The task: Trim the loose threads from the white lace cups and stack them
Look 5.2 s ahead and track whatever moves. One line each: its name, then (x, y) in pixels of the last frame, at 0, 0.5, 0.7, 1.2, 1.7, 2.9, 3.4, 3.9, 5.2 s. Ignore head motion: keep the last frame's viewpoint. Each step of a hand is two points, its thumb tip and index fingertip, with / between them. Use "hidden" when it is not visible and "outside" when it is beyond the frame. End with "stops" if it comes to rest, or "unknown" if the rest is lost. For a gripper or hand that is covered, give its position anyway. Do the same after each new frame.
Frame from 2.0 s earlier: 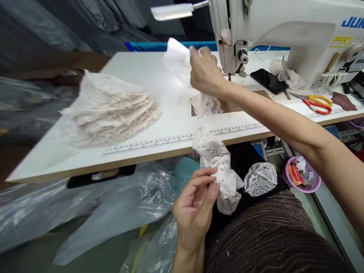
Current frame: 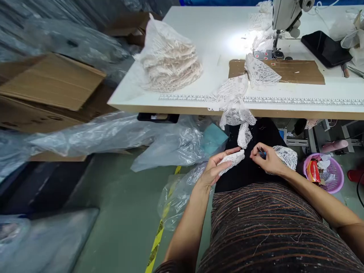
blue thread snips: (262, 153) (260, 160) (265, 162) (262, 160) hidden (261, 145) (254, 151) (260, 149) (319, 72)
white lace cup: (232, 160) (240, 162) (244, 165) (244, 167) (237, 168) (235, 168) (229, 172) stops
white lace cup: (245, 136) (245, 136) (245, 136) (245, 136) (245, 136) (245, 136) (241, 145) (239, 160) (226, 156)
left hand: (233, 162)/(232, 164) (235, 153)/(230, 158) (247, 150)/(249, 150) (247, 158)/(242, 157) (240, 157)/(242, 159) (239, 150)/(238, 152) (243, 134)/(248, 135) (246, 145)/(244, 145) (233, 145)/(233, 145)
right hand: (248, 157)/(254, 156) (244, 164)/(251, 157) (248, 166)/(252, 160) (250, 162)/(252, 162) (243, 151)/(248, 163) (243, 149)/(253, 147) (247, 151)/(245, 153) (248, 149)/(248, 152) (319, 68)/(311, 81)

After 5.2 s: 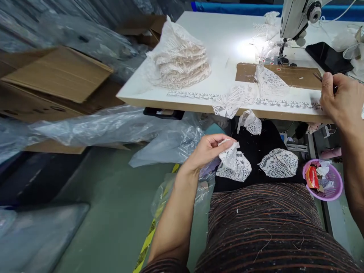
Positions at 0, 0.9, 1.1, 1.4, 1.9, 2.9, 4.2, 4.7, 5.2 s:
blue thread snips: (322, 80) (332, 89) (332, 89) (332, 89) (332, 89) (332, 89) (332, 89) (332, 89) (324, 98)
chain of white lace cups: (245, 97) (245, 97) (245, 97) (245, 97) (245, 97) (245, 97) (245, 97) (245, 97) (265, 104)
white lace cup: (229, 154) (233, 169) (233, 169) (233, 171) (235, 170) (236, 162) (237, 154) (237, 154) (245, 160)
white lace cup: (250, 122) (250, 122) (250, 122) (250, 122) (250, 122) (250, 122) (250, 122) (250, 122) (246, 147)
left hand: (237, 144)/(236, 145) (230, 165)/(225, 165) (229, 157)/(227, 154) (241, 158)/(238, 157) (238, 165)/(239, 159) (238, 161)/(233, 147) (235, 142)/(232, 145) (241, 132)/(236, 123) (240, 157)/(236, 161)
right hand: (322, 75)/(314, 88) (240, 160)/(244, 160) (240, 160)/(243, 161) (242, 161)/(242, 161) (238, 165)/(238, 167) (239, 155)/(244, 156) (248, 144)/(252, 142) (264, 138)/(257, 135) (322, 101)/(315, 98)

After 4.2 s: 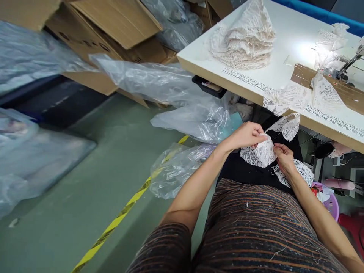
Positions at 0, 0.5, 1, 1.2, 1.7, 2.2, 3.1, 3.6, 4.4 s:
blue thread snips: outside outside outside outside (351, 133) (287, 142) (299, 137) (309, 174) (294, 151)
chain of white lace cups: (296, 99) (296, 99) (326, 115) (319, 119) (315, 115) (315, 115) (315, 115) (319, 99) (316, 100)
white lace cup: (259, 151) (263, 151) (281, 160) hidden hidden hidden hidden hidden hidden
white lace cup: (286, 126) (286, 126) (286, 149) (274, 159) (276, 154) (274, 156) (271, 156) (274, 155) hidden
white lace cup: hidden hidden hidden hidden (287, 128) (287, 128) (284, 127) (286, 165) (277, 159)
white lace cup: hidden hidden hidden hidden hidden hidden hidden (309, 139) (303, 133)
left hand: (266, 139)/(262, 141) (275, 132)/(271, 121) (279, 156)/(270, 158) (271, 135)/(266, 141) (285, 147)/(276, 145) (279, 145)/(274, 148) (284, 147)/(275, 150) (295, 141)/(294, 147) (287, 155)/(281, 156)
right hand: (271, 145)/(273, 144) (299, 145)/(292, 141) outside/(359, 126) (361, 127)/(357, 129) (347, 137)/(332, 138) (286, 138)/(284, 155) (285, 132)/(287, 132) (287, 171)/(294, 174) (295, 150)/(282, 163)

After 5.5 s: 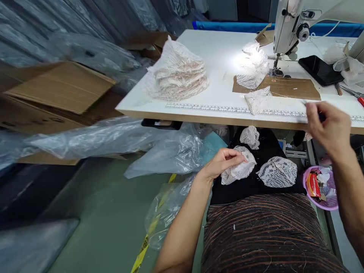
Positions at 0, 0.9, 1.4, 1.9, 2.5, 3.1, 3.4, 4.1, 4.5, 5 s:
blue thread snips: (307, 105) (333, 96) stops
white lace cup: (239, 165) (268, 166) (265, 188) (234, 193) (240, 178) (242, 170) (241, 172) (240, 165) (238, 166) (236, 165)
left hand: (248, 159)/(246, 164) (232, 156)/(227, 147) (236, 164)/(234, 163) (237, 164)/(242, 164) (239, 172)/(238, 173) (239, 166)/(233, 166) (242, 162)/(232, 155) (234, 164)/(231, 164) (229, 158)/(224, 166) (248, 184)/(253, 186)
right hand: (303, 106)/(302, 111) (261, 158)/(263, 162) (260, 181)/(261, 187) (236, 176)/(241, 177) (244, 175)/(245, 178) (245, 172)/(248, 176) (241, 170)/(242, 162) (244, 154)/(246, 154) (247, 154)/(247, 154) (249, 157)/(249, 154)

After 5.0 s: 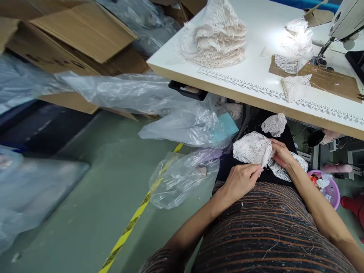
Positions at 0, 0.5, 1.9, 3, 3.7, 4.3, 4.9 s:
blue thread snips: (361, 97) (361, 97) (361, 97) (361, 97) outside (277, 143) (268, 151)
chain of white lace cups: (296, 87) (296, 87) (300, 88) (307, 82) (299, 85) stops
white lace cup: (253, 149) (261, 149) hidden hidden hidden hidden hidden
white lace cup: (274, 124) (274, 124) (273, 140) (265, 157) (261, 152) (260, 152) (257, 153)
left hand: (262, 170)/(265, 173) (258, 147)/(256, 128) (281, 126)/(275, 129) (274, 151)/(259, 152) (270, 157)/(266, 156) (264, 156)/(260, 155) (264, 156)/(262, 157)
right hand: (266, 145)/(265, 143) (295, 141)/(292, 138) (292, 128)/(288, 126) (359, 120)/(343, 116) outside (276, 143)/(274, 149) (266, 147)/(265, 158)

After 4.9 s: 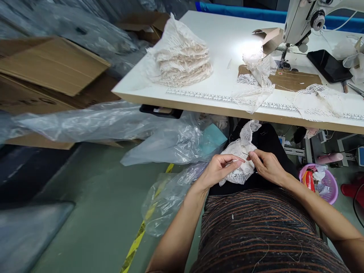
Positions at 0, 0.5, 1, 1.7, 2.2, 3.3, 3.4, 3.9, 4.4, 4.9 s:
blue thread snips: (250, 157) (251, 153) (256, 152) (267, 143) (264, 156) (253, 142) (255, 143) (271, 145) (268, 167) (256, 162)
white lace cup: (249, 131) (249, 131) (249, 131) (250, 132) (249, 156) (245, 156) (245, 156) (257, 155) (256, 177) (236, 173)
left hand: (244, 163)/(245, 165) (249, 167)/(247, 172) (245, 162)/(245, 165) (245, 159)/(244, 164) (250, 143)/(257, 127) (251, 145)/(249, 148) (251, 145)/(247, 150) (237, 134)/(241, 137) (236, 150)/(237, 138) (243, 162)/(248, 159)
right hand: (247, 153)/(249, 165) (234, 155)/(241, 162) (256, 148)/(253, 163) (254, 141)/(256, 140) (253, 155)/(257, 158) (252, 138)/(255, 152) (250, 140)/(255, 152) (257, 149)/(260, 154) (253, 174)/(254, 179) (241, 162)/(246, 165)

